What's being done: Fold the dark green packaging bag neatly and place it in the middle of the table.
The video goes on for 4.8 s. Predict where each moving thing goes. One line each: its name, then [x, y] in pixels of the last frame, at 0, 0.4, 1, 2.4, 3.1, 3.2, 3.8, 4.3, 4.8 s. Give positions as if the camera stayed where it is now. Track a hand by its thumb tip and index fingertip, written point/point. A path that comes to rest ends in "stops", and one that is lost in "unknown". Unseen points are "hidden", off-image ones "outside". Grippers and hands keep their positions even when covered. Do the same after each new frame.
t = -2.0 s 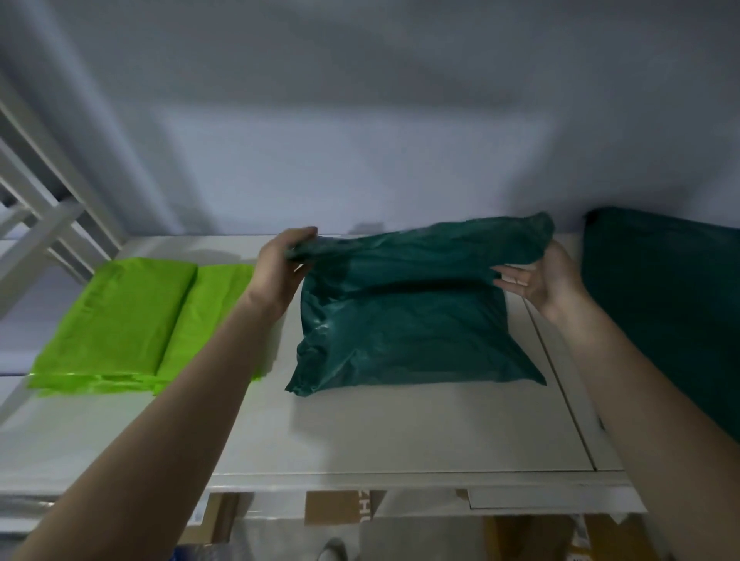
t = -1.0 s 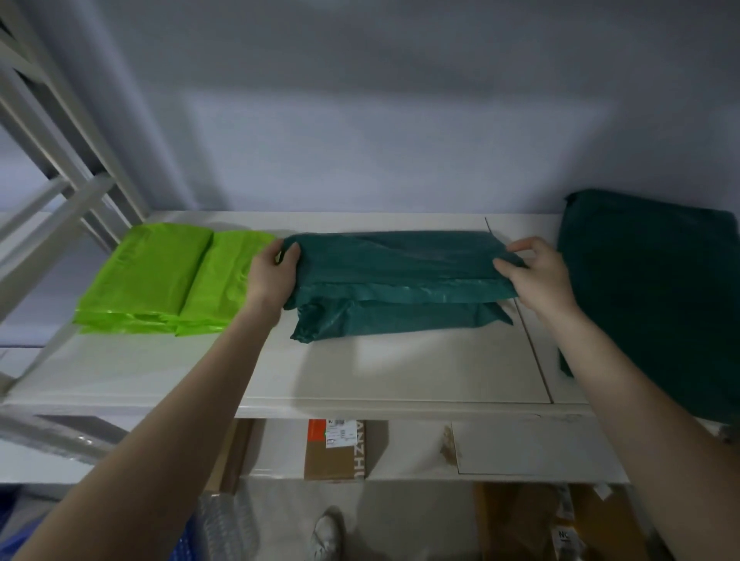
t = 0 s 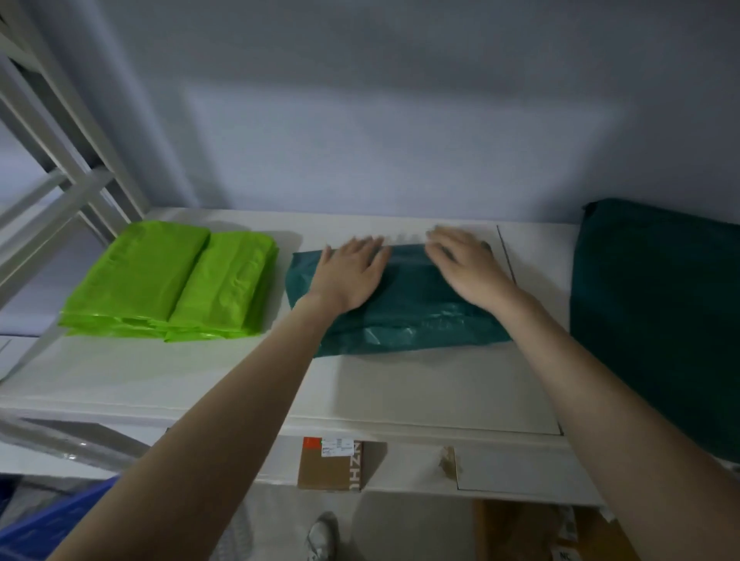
dark green packaging bag: [402, 298] [401, 301] [389, 304] [392, 298] [394, 285] [394, 284] [399, 280] stops
left hand: [384, 250]/[380, 235] [357, 258]/[359, 266] [316, 259]/[316, 250] [295, 314]/[303, 307] [381, 332]/[394, 278] [386, 330]/[399, 278] [396, 317]/[396, 282] [429, 316]/[435, 266] [424, 321]/[431, 270]
right hand: [427, 245]/[424, 235] [429, 248]/[427, 259] [445, 247]/[437, 227] [404, 366]/[379, 312] [430, 351]/[408, 301] [442, 345]/[416, 297] [463, 335]/[445, 287] [486, 334]/[471, 288] [497, 341]/[491, 319]

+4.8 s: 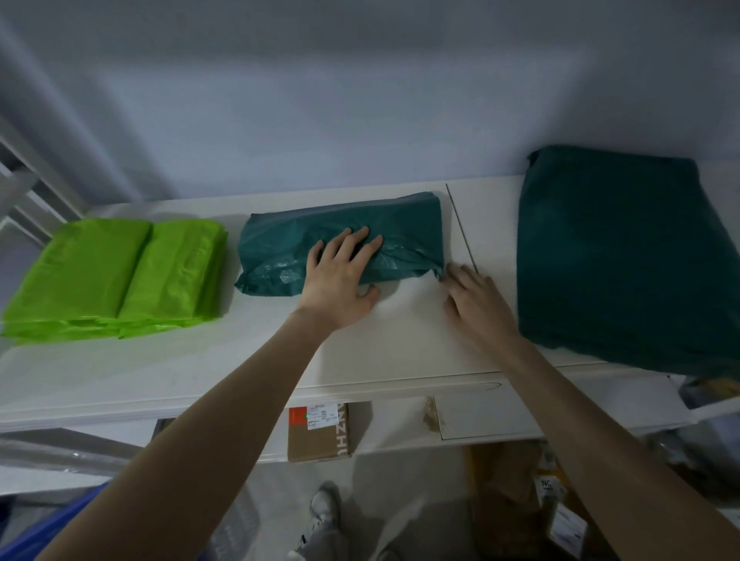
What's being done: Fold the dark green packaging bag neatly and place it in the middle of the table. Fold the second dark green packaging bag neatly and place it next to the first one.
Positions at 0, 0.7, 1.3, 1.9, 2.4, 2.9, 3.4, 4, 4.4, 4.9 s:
dark green packaging bag: [343, 244] [348, 244] [349, 263] [298, 258] [282, 252] [282, 251] [267, 250] stops
dark green packaging bag: [621, 254] [621, 254] [621, 254] [621, 254] [621, 254] [621, 254] [621, 254] [621, 254] [611, 264] [601, 271]
left hand: [376, 283]/[377, 233] [384, 282]/[375, 244] [328, 251]/[326, 234] [267, 244]/[259, 212] [248, 235]/[243, 203] [253, 228]/[246, 198] [390, 209]/[382, 171] [561, 228]/[541, 194] [564, 244]/[545, 218] [529, 229]/[534, 214]
right hand: [449, 294]/[444, 274] [419, 271]/[422, 269] [373, 222]/[402, 213] [274, 240]/[287, 209] [258, 235]/[272, 205] [257, 232]/[275, 201] [435, 190]/[451, 156] [661, 232]/[678, 204] [685, 261]/[711, 235] [689, 272]/[695, 232]

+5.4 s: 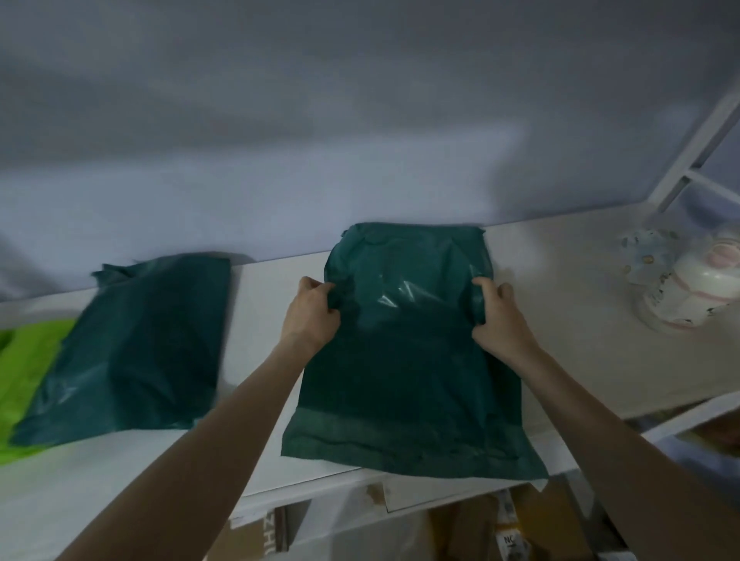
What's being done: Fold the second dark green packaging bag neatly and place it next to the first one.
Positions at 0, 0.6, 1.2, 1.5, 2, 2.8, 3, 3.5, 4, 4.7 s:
dark green packaging bag: [410, 345] [329, 358] [253, 249] [238, 221] [301, 339] [344, 349] [354, 337] [348, 334] [341, 338] [339, 342]
left hand: [329, 307]/[331, 282] [245, 279]/[279, 255] [213, 180]/[255, 143] [209, 156]/[194, 86] [222, 290]/[196, 275] [321, 329]/[301, 304] [333, 317]/[313, 294] [368, 321]/[367, 293] [419, 382]/[420, 346] [432, 401]/[434, 361]
right hand: [478, 325]/[470, 282] [375, 283]/[375, 266] [249, 228]/[266, 185] [259, 180]/[277, 189] [337, 274]/[348, 273] [408, 320]/[420, 344] [431, 301]/[441, 326] [448, 330]/[451, 342] [462, 399]/[449, 393] [471, 412]/[468, 394]

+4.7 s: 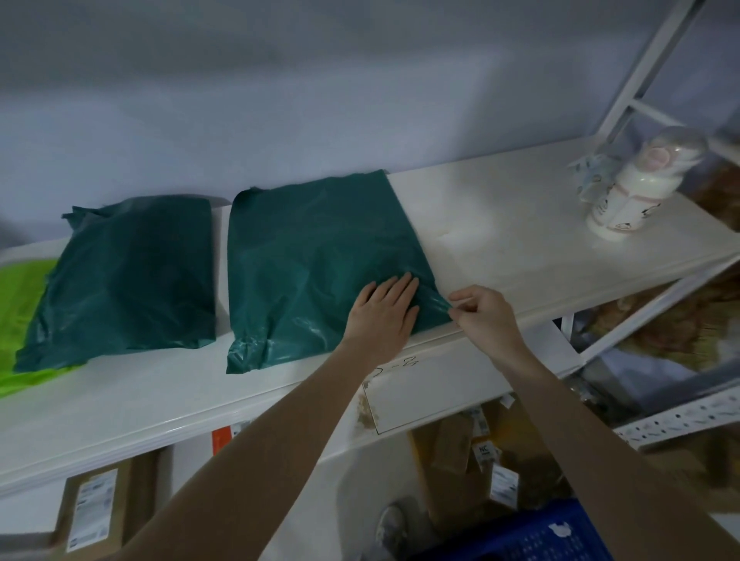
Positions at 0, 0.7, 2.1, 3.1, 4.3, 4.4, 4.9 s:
dark green packaging bag: [326, 266] [329, 265] [328, 259] [324, 267] [330, 267] [330, 267] [337, 281]
left hand: [416, 302]/[415, 271] [417, 307]/[415, 270] [311, 277]/[308, 262] [217, 340]/[219, 322] [316, 282]/[304, 251] [317, 285]/[306, 253] [303, 248]/[291, 229]
right hand: [450, 308]/[447, 295] [442, 291]/[441, 296] [355, 268]/[359, 254] [273, 341]/[274, 300] [330, 273]/[336, 239] [332, 272]/[338, 239] [327, 249]/[332, 232]

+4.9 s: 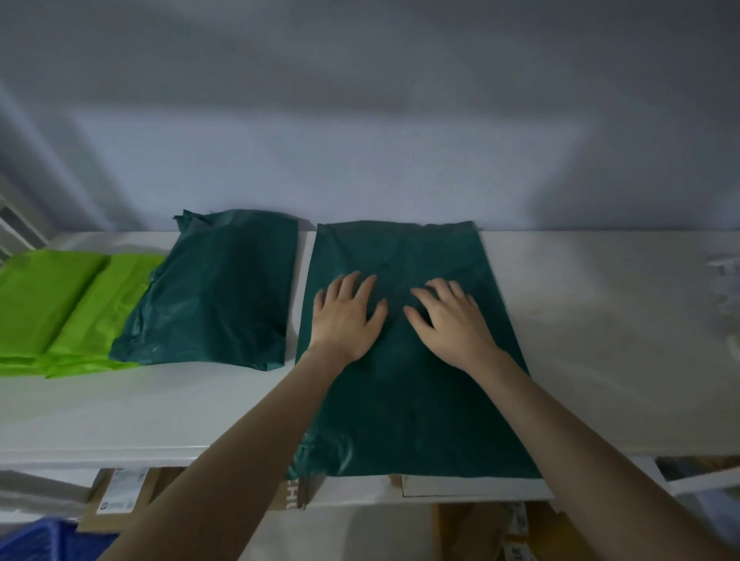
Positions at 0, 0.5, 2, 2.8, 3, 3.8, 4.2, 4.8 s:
dark green packaging bag: [408, 341] [410, 355] [408, 360] [420, 305] [417, 308] [418, 354] [419, 348] [416, 347]
left hand: [382, 299]/[374, 275] [383, 284]/[374, 261] [315, 266]/[303, 260] [314, 219]/[316, 224] [308, 234]/[319, 228] [315, 334]/[312, 334] [313, 345]/[321, 348] [293, 342]/[306, 349]
right hand: [407, 307]/[414, 287] [415, 284]/[418, 265] [476, 272]/[485, 261] [497, 238]/[492, 228] [506, 248]/[502, 247] [495, 333]/[493, 322] [513, 348]/[506, 351] [517, 374]/[510, 384]

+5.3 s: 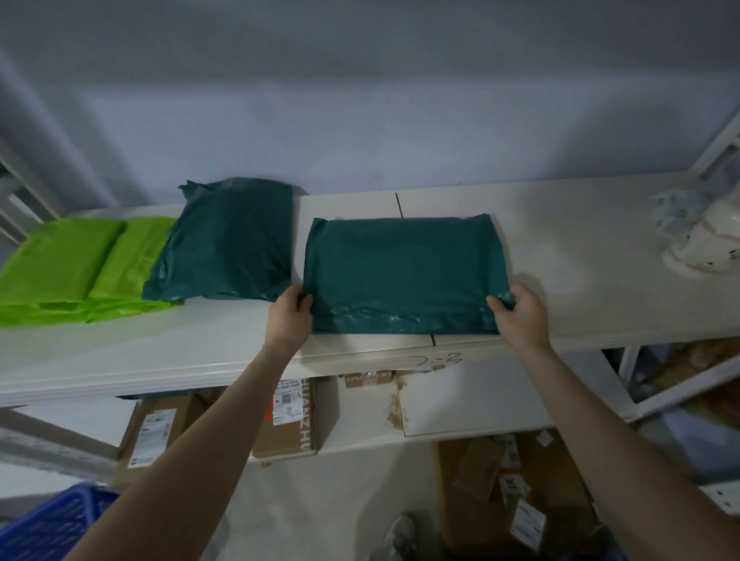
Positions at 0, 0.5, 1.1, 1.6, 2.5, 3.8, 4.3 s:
left hand: [303, 297]/[307, 306] [309, 314]/[325, 268] [319, 255]/[312, 245] [388, 244]/[380, 228] [321, 215]/[321, 223] [313, 223]/[308, 219] [370, 263]/[362, 236]
right hand: [492, 298]/[498, 306] [487, 308]/[495, 289] [492, 266]/[507, 254] [396, 245]/[403, 227] [481, 220]/[480, 216] [475, 213]/[489, 219] [376, 259]/[383, 235]

